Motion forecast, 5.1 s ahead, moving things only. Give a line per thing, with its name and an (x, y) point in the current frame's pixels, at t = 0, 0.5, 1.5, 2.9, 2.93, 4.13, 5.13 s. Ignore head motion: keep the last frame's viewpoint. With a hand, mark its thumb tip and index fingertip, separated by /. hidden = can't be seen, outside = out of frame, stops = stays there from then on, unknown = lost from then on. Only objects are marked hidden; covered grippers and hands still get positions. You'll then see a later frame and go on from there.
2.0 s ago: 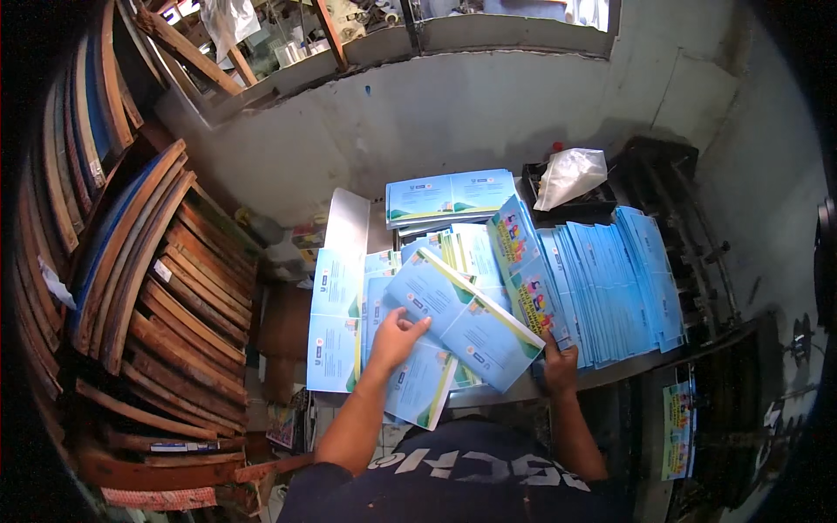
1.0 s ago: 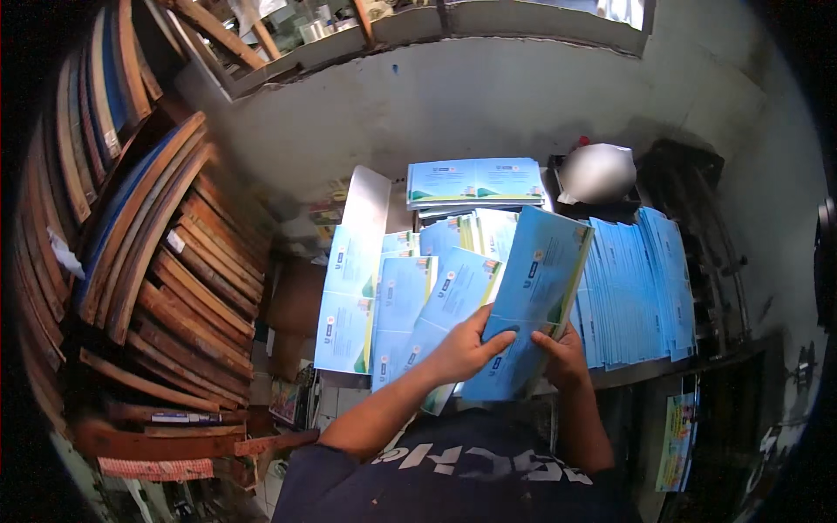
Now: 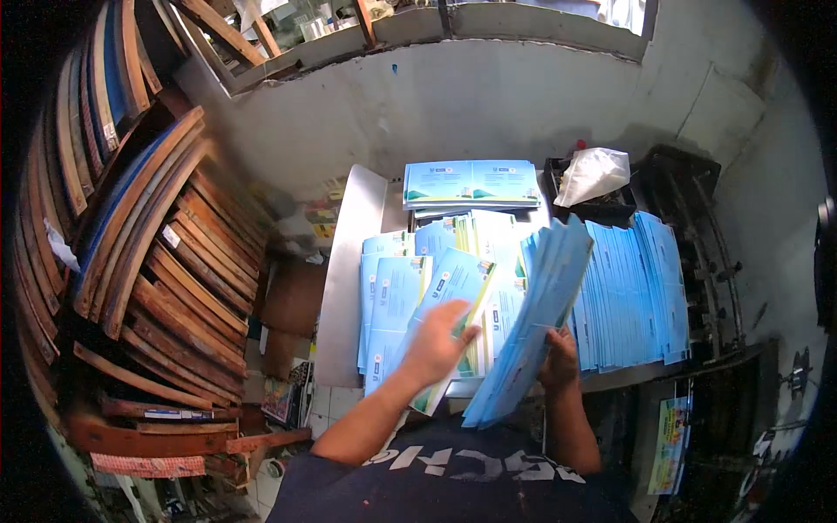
stack of blue printed booklets: (536, 320) (511, 321) (379, 309) (386, 303) (386, 303) (386, 303) (384, 326)
small bundle of blue booklets: hidden hidden (501, 283) (494, 286) (495, 286) (451, 280) (466, 289)
left hand: (472, 333)/(453, 308) (482, 330)/(481, 325) (373, 318)/(350, 301) (476, 284)/(472, 285) (478, 285)/(475, 287) (406, 293)/(409, 299) (352, 316)/(359, 319)
right hand: (547, 332)/(536, 311) (535, 325)/(527, 300) (412, 325)/(433, 283) (506, 323)/(528, 295) (507, 323)/(528, 294) (499, 297)/(479, 288) (503, 279)/(490, 287)

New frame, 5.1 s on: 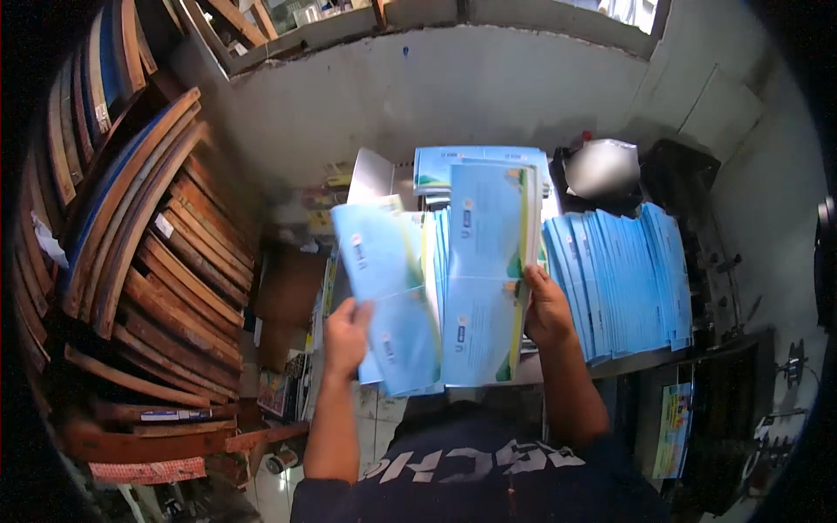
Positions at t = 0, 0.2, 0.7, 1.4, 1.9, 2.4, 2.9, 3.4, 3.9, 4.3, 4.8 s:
stack of blue printed booklets: (399, 314) (430, 293) (396, 292) (413, 306) (421, 309) (418, 307) (402, 295) (402, 297) (431, 294) (486, 292) (490, 291)
small bundle of blue booklets: (488, 275) (446, 289) (489, 269) hidden hidden hidden hidden hidden hidden hidden hidden
small bundle of blue booklets: hidden hidden hidden hidden hidden hidden hidden (520, 280) (577, 301) (600, 305) (606, 309)
left hand: (369, 303)/(376, 306) (412, 304)/(418, 305) (373, 305)/(385, 305) (385, 319)/(400, 315) (390, 319)/(411, 317) (386, 325)/(404, 312) (390, 309)/(394, 302) (407, 316)/(379, 295) (435, 304)/(391, 285) (496, 298)/(455, 271) (499, 278)/(483, 276)
right hand: (526, 265)/(512, 273) (489, 269)/(478, 279) (528, 252)/(514, 260) (456, 330)/(464, 300) (468, 307)/(448, 323) (467, 312)/(462, 317) (425, 306)/(441, 284) (535, 297)/(527, 280) (590, 319)/(584, 302) (614, 325)/(607, 304) (621, 329)/(613, 305)

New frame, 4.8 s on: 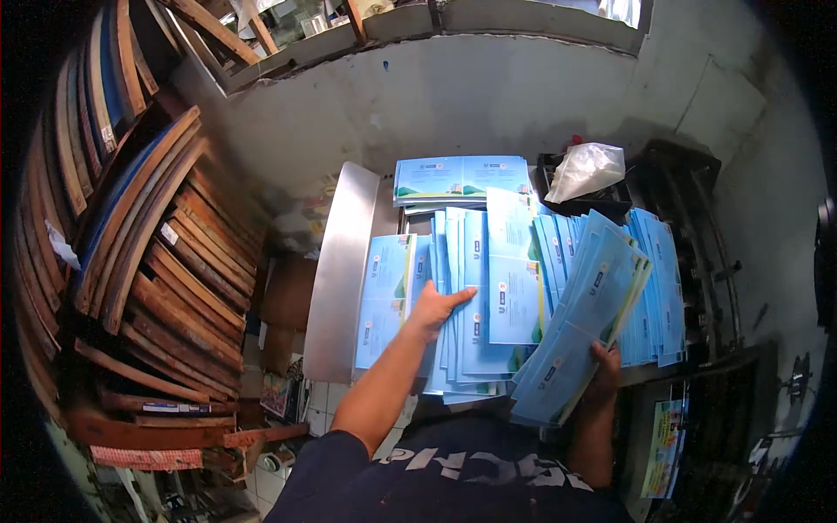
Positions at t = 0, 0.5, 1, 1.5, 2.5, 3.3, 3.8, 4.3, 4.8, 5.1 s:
stack of blue printed booklets: (468, 301) (371, 324) (377, 321) (363, 329) (223, 340) (304, 333) (402, 325) (381, 351) (476, 389) (501, 441)
small bundle of blue booklets: (583, 323) (488, 305) (379, 321) (492, 245) hidden hidden hidden hidden hidden hidden
blue printed booklet: (385, 301) hidden hidden hidden (389, 311) (414, 225) hidden hidden hidden hidden
left hand: (471, 289)/(459, 285) (361, 320)/(357, 307) (368, 324)/(356, 310) (352, 337)/(346, 314) (197, 367)/(207, 352) (269, 354)/(281, 345) (376, 311)/(384, 310) (358, 378)/(361, 357) (453, 402)/(466, 364) (471, 456)/(505, 425)
right hand: (597, 345)/(593, 318) (503, 318)/(497, 293) (406, 335)/(422, 304) (508, 259)/(510, 254) (388, 395)/(372, 365) (459, 261)/(457, 238) (441, 396)/(422, 382) (393, 385)/(427, 325) (454, 432)/(509, 393) (451, 458)/(501, 440)

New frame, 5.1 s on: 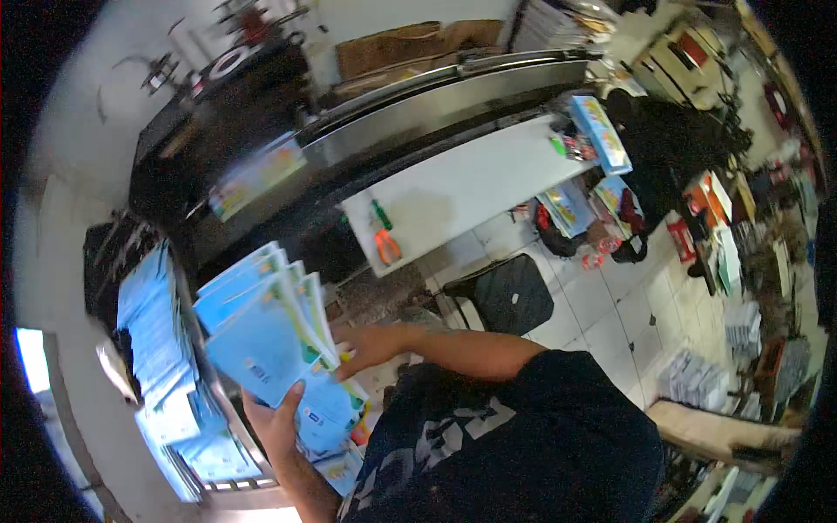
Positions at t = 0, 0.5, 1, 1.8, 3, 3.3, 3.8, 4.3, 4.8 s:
stack of blue printed booklets: (290, 353) (410, 240) (444, 202) (452, 216) (461, 237) (464, 219) (454, 237) (467, 226) (469, 220)
left hand: (295, 384)/(264, 366) (412, 259)/(398, 226) (463, 218)/(454, 171) (471, 232)/(453, 187) (386, 242)/(388, 236) (388, 232)/(392, 230) (363, 244)/(382, 245) (387, 227)/(399, 231) (400, 241)/(413, 241)
right hand: (338, 382)/(316, 337) (538, 229)/(536, 217) (511, 147)/(494, 158) (504, 216)/(493, 174) (539, 220)/(506, 169) (494, 188)/(488, 181) (483, 122)/(471, 116) (478, 185)/(468, 177) (501, 190)/(497, 187)

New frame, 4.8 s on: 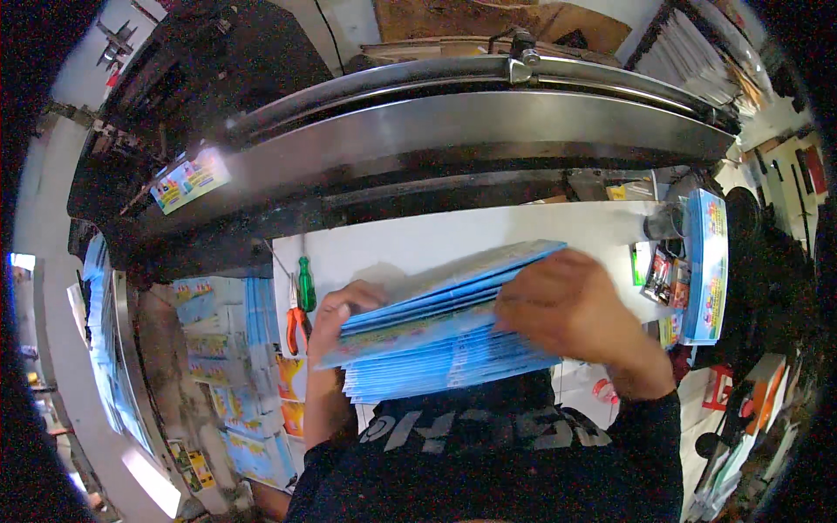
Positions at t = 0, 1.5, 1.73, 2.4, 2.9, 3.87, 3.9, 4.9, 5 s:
left hand: (344, 312)/(374, 310) (372, 336)/(377, 300) (362, 336)/(378, 298) (318, 310)/(387, 300) (321, 307)/(390, 300) (347, 298)/(384, 284) (346, 297)/(385, 284) (337, 294)/(379, 296) (338, 315)/(373, 315)
right hand: (514, 328)/(511, 316) (487, 290)/(491, 277) (485, 284)/(485, 275) (484, 299)/(486, 292) (512, 281)/(505, 280) (497, 333)/(494, 323) (496, 328)/(493, 320) (493, 205)/(485, 199) (498, 261)/(492, 254)

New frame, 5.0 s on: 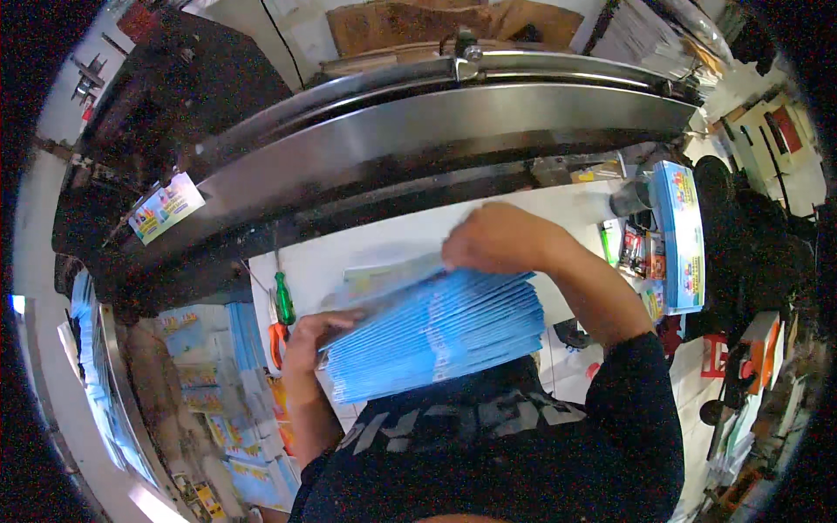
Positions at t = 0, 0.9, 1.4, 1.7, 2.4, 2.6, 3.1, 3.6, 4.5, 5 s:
stack of blue printed booklets: (434, 332) (421, 310) (416, 305) (415, 308) (427, 318) (423, 330) (423, 301) (423, 295) (413, 277) (413, 272)
left hand: (315, 324)/(350, 321) (280, 324)/(313, 287) (308, 319)/(327, 307) (313, 319)/(327, 298) (315, 326)/(328, 311) (284, 312)/(295, 291) (286, 310)/(314, 280) (298, 322)/(317, 303) (348, 342)/(333, 320) (319, 328)/(319, 306)
right hand: (463, 254)/(456, 248) (545, 238)/(500, 220) (483, 323)/(478, 314) (476, 322)/(467, 316) (458, 202)/(457, 194) (456, 275)/(453, 262) (548, 234)/(501, 214) (521, 274)/(509, 224) (495, 291)/(518, 227) (495, 273)/(512, 221)

